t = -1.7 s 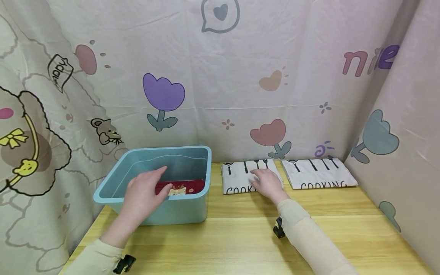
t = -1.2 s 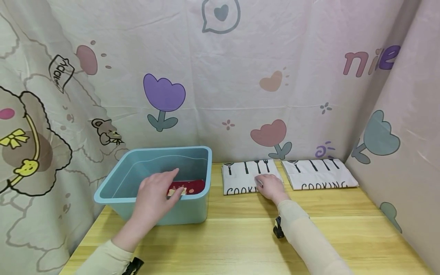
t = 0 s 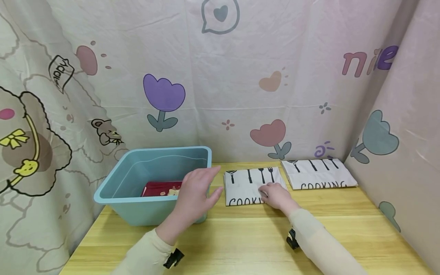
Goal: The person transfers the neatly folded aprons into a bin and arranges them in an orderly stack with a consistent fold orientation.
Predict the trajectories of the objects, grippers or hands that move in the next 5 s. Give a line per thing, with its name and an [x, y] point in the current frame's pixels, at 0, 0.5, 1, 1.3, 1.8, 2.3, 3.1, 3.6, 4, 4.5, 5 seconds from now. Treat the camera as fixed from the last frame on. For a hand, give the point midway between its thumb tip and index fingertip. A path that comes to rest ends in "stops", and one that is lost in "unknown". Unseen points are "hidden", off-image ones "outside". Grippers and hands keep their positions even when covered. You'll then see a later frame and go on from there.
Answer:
folded white apron with cutlery print: [255, 186] [258, 193] [260, 198] [262, 200] stops
left hand: [217, 180] [233, 182] [238, 181] [240, 180] [235, 180] [231, 182] [225, 186] [224, 187] [226, 189] [229, 190] [229, 190]
right hand: [257, 196] [260, 204] [263, 209] [265, 212] [271, 198] [285, 190] [294, 192] [291, 194] stops

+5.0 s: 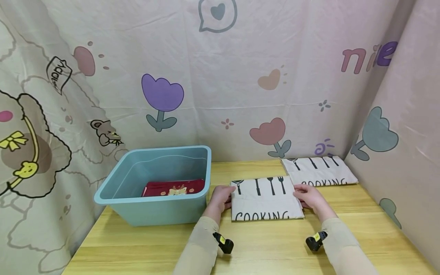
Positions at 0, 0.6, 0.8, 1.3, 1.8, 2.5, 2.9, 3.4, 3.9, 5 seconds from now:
folded white apron with cutlery print: [265, 199] [266, 198] [266, 198] [268, 196] [269, 192] [272, 189] [275, 185] [278, 182] [281, 178] [259, 170]
left hand: [229, 190] [228, 189] [228, 189] [229, 191] [229, 186] [230, 183] [232, 179] [234, 174] [234, 169] [211, 159]
right hand: [291, 192] [291, 191] [291, 191] [293, 189] [297, 184] [300, 180] [306, 177] [311, 173] [315, 169] [296, 161]

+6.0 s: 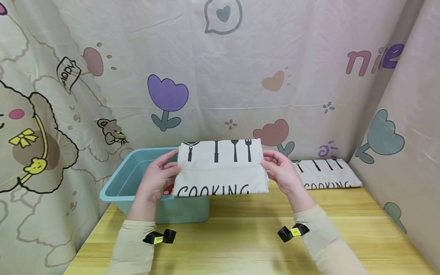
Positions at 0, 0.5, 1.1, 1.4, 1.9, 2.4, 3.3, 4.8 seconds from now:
folded white apron with cutlery print: [221, 168] [206, 166] [190, 163] [181, 163] [171, 167] [164, 168] [163, 177] [178, 186]
left hand: [174, 159] [160, 157] [145, 156] [139, 156] [130, 159] [124, 160] [122, 166] [148, 170]
right hand: [257, 159] [243, 156] [225, 154] [217, 154] [205, 155] [199, 157] [196, 158] [226, 166]

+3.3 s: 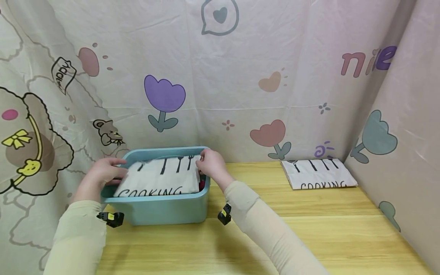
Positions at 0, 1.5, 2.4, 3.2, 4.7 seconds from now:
folded white apron with cutlery print: [160, 178] [171, 186] stops
folded white apron with cutlery print: [319, 174] [319, 174] [319, 174] [319, 173] [307, 181]
left hand: [119, 167] [145, 170] [170, 180] [192, 183] [248, 179]
right hand: [194, 159] [224, 166] [266, 174] [293, 179] [282, 194]

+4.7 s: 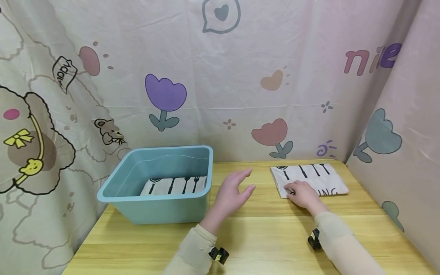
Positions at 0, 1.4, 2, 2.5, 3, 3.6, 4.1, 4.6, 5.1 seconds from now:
folded white apron with cutlery print: [309, 180] [278, 198] [278, 198] [278, 198] [278, 198] [279, 198] [278, 199] [277, 198] [276, 195]
left hand: [250, 179] [233, 184] [232, 188] [235, 189] [236, 190] [237, 190] [240, 191] [238, 191] [235, 189]
right hand: [284, 193] [249, 212] [266, 195] [296, 184] [306, 188] [308, 190] [306, 190] [303, 191] [304, 186]

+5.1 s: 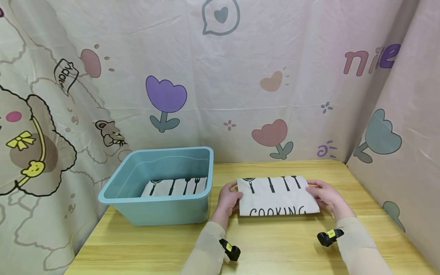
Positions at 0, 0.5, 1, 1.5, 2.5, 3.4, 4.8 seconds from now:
folded white apron with cutlery print: [276, 196] [276, 191] [278, 187] [281, 182] [279, 172] [251, 169] [192, 167]
left hand: [235, 189] [233, 184] [233, 179] [235, 173] [229, 160] [202, 157] [145, 157]
right hand: [304, 187] [304, 182] [306, 178] [314, 173] [316, 162] [291, 158] [230, 156]

